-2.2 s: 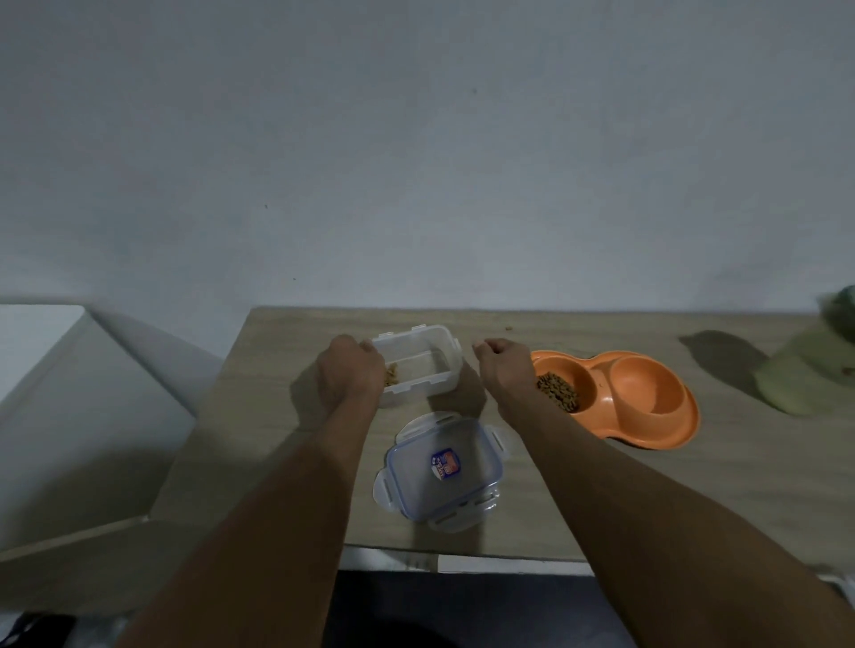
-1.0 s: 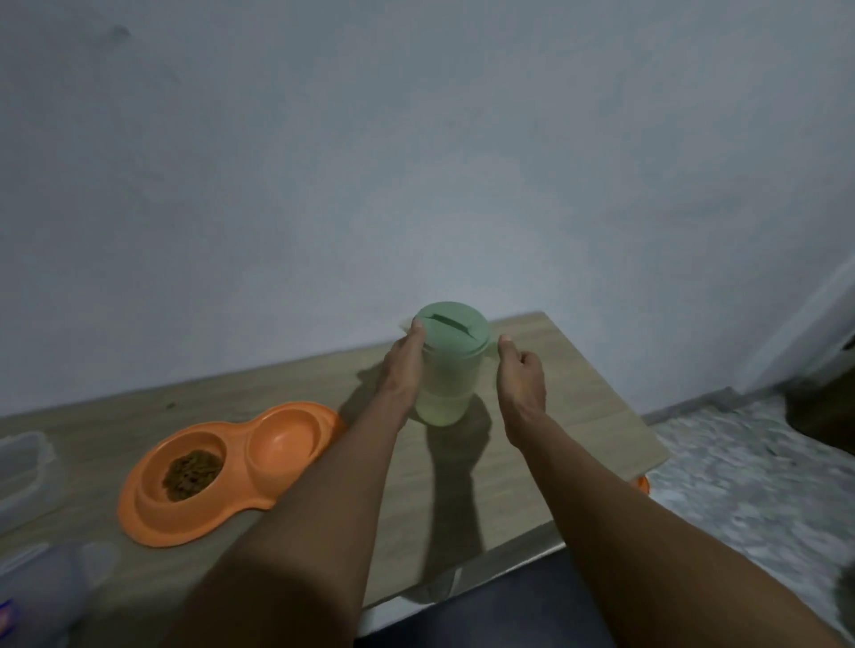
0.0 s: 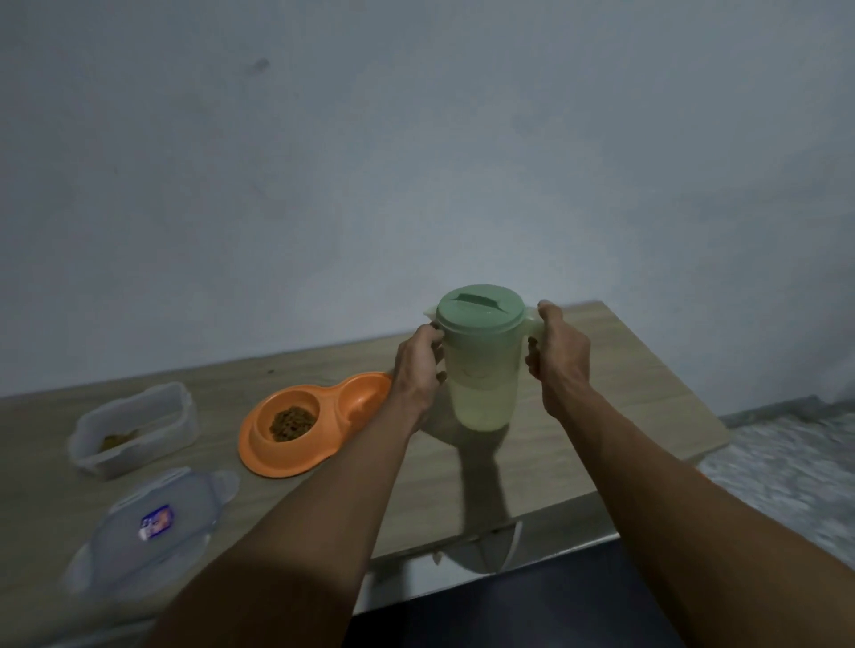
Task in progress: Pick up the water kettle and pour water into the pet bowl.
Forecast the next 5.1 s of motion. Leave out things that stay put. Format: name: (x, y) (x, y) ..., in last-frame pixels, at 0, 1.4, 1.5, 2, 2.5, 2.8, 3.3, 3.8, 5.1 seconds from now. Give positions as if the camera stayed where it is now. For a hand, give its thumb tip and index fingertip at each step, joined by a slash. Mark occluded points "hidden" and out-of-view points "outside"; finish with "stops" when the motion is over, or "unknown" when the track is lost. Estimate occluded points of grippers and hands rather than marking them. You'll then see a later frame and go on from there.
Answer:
green lidded water pitcher: (482, 357) (455, 394) (453, 393) (451, 392) (447, 390) (445, 390) (441, 388) (443, 385) (451, 380)
left hand: (436, 332)/(460, 330) (471, 437)/(446, 412) (469, 435)/(447, 410) (469, 428)/(452, 408) (460, 421)/(447, 400) (459, 419)/(447, 401) (461, 412)/(445, 397) (454, 406)/(440, 394) (466, 401)/(447, 391)
right hand: (544, 305)/(526, 333) (465, 321)/(479, 359) (464, 321)/(475, 359) (446, 317)/(467, 353) (433, 314)/(457, 342) (432, 313)/(458, 340) (420, 311)/(446, 339) (420, 309)/(445, 333) (426, 306)/(451, 328)

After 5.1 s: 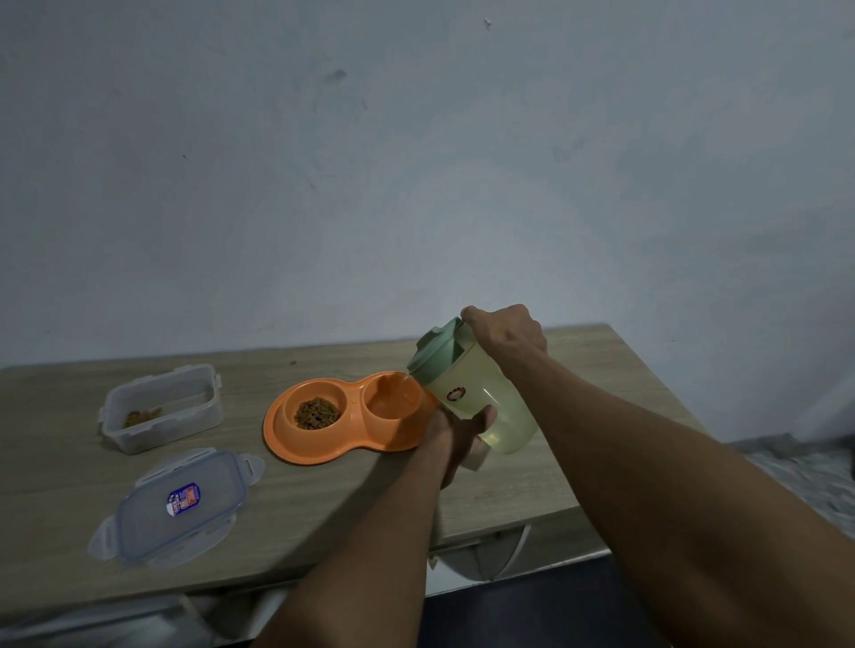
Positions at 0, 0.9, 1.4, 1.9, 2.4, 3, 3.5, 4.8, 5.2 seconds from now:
green lidded water pitcher: (472, 385) (472, 383) (473, 383) (473, 381) (472, 379) (471, 381) (463, 375) (555, 358) (548, 357)
left hand: (498, 403)/(475, 393) (495, 402)/(476, 389) (497, 404)/(479, 392) (500, 404)/(481, 390) (503, 398)/(482, 381) (497, 402)/(476, 389) (481, 408)/(462, 387) (563, 397)/(530, 363) (557, 402)/(521, 362)
right hand: (468, 310)/(488, 333) (469, 310)/(490, 332) (472, 309)/(492, 329) (471, 306)/(492, 328) (471, 306)/(492, 326) (470, 306)/(490, 330) (482, 302)/(492, 334) (605, 328)/(596, 346) (600, 330)/(593, 349)

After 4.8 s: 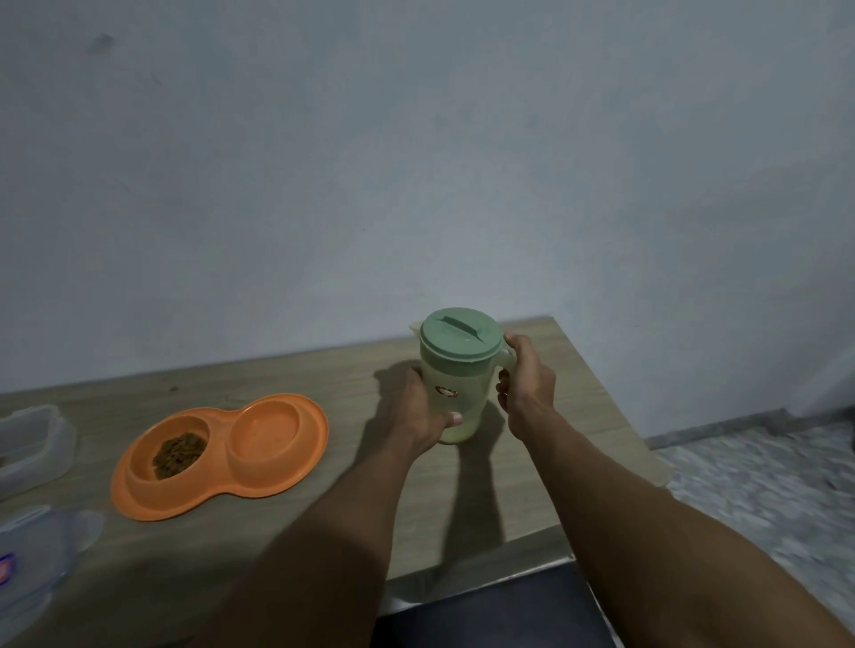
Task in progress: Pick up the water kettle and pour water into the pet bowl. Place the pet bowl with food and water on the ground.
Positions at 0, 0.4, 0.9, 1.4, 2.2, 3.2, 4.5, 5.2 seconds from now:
orange double pet bowl: (222, 454) (222, 454) (222, 454) (232, 450) (273, 459) outside outside (706, 575)
left hand: (463, 420)/(430, 378) (462, 423)/(426, 375) (388, 416)/(368, 383) (149, 421)/(129, 422) (175, 441)/(161, 460) outside (827, 534)/(827, 551) (677, 576)/(676, 593)
right hand: (503, 338)/(494, 360) (500, 339)/(491, 364) (505, 416)/(492, 433) (278, 413)/(324, 412) (345, 448)/(367, 465) outside outside (732, 562)/(735, 567)

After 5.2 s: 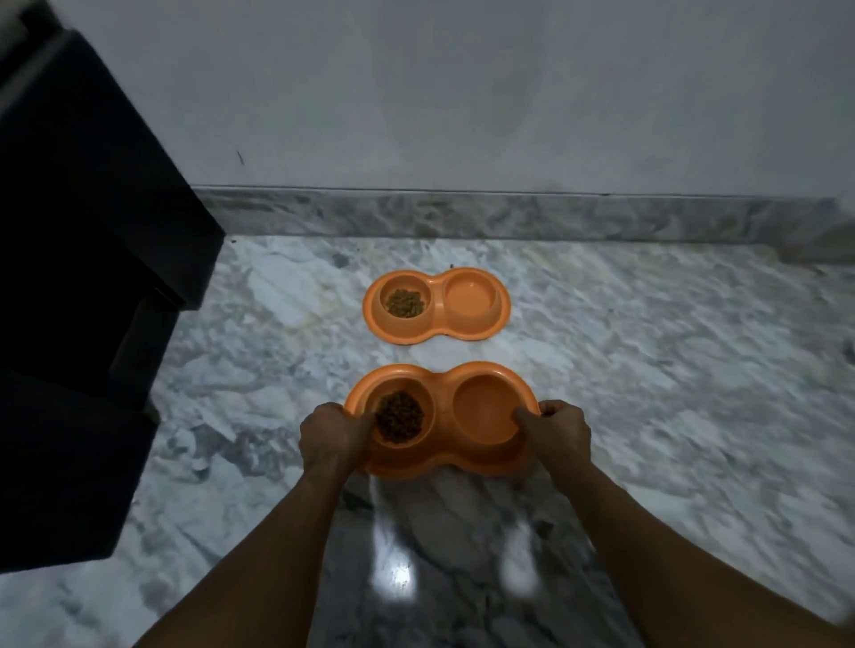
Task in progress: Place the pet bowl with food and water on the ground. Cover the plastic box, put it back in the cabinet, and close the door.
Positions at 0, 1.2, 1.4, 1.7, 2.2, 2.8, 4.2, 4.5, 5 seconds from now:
orange double pet bowl: (444, 420) (437, 401) (438, 400) (438, 399) (428, 359) hidden hidden hidden hidden
left hand: (374, 406)/(358, 432) (378, 395)/(365, 412) (381, 393)/(367, 412) (382, 389)/(361, 407) (253, 285)/(207, 307) unknown
right hand: (516, 412)/(521, 421) (501, 394)/(505, 403) (500, 395)/(505, 405) (499, 389)/(511, 404) (514, 291)/(543, 295) unknown

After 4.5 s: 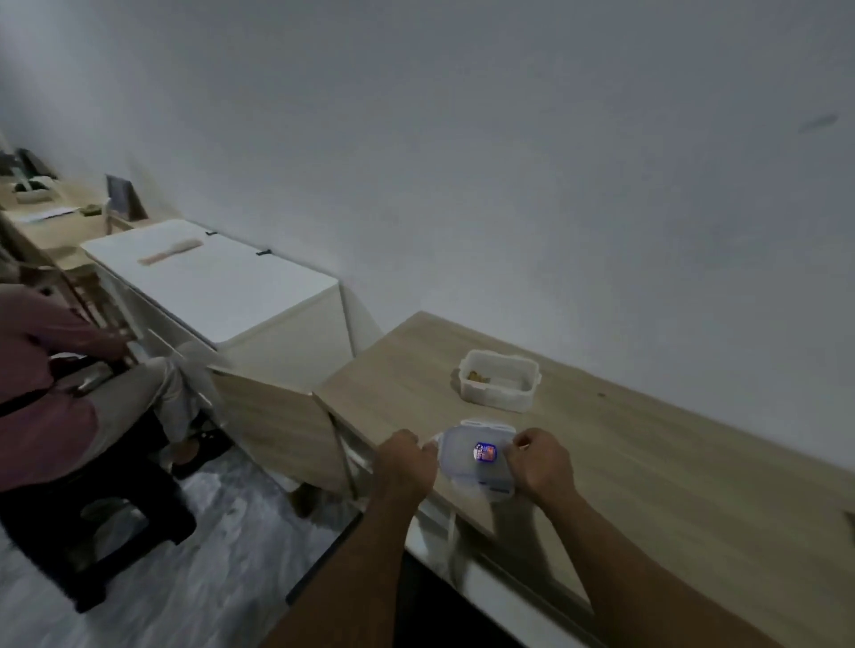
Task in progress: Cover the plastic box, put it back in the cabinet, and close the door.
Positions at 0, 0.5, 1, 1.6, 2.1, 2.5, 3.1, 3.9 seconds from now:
clear blue-rimmed box lid with sticker: (480, 457) (481, 453) (484, 460) (492, 374) (495, 363) (498, 369) stops
left hand: (431, 433)/(414, 445) (450, 452)/(432, 433) (448, 459)/(434, 431) (461, 366)/(442, 355) (466, 355)/(453, 351) (473, 361)/(458, 357) (466, 362)/(453, 353) (468, 362)/(456, 363)
right hand: (507, 446)/(509, 447) (514, 456)/(529, 449) (508, 463)/(539, 448) (507, 384)/(536, 380) (511, 367)/(537, 367) (514, 375)/(536, 377) stops

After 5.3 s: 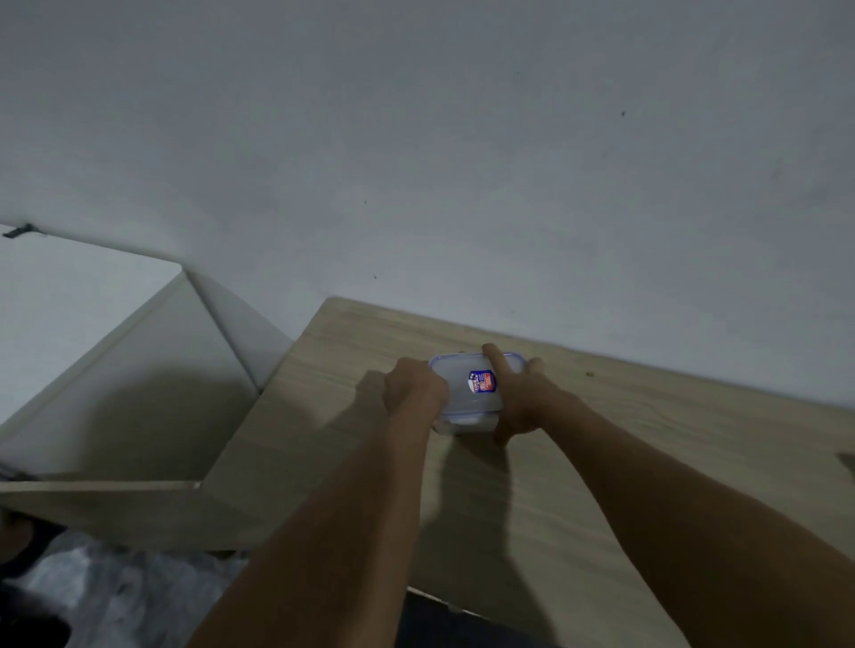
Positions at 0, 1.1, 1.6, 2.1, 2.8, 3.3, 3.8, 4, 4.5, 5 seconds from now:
clear plastic food box: (474, 402) (434, 500) outside (332, 614) (365, 548) (373, 538) (376, 529) stops
clear blue-rimmed box lid with sticker: (478, 382) (427, 505) outside (320, 616) (362, 544) (373, 532) (378, 520) stops
left hand: (440, 387)/(424, 378) (367, 513)/(363, 490) outside (276, 620)/(284, 601) (331, 565)/(327, 535) (340, 554)/(333, 537) (346, 540)/(340, 526) (347, 539)/(342, 524) (305, 570)/(305, 564) (30, 535)/(40, 482)
right hand: (490, 444)/(487, 348) (479, 540)/(487, 525) outside (346, 647)/(360, 627) (390, 569)/(401, 564) (400, 563)/(410, 557) (405, 548)/(406, 551) (407, 544)/(405, 551) (372, 591)/(372, 592) (101, 556)/(108, 496)

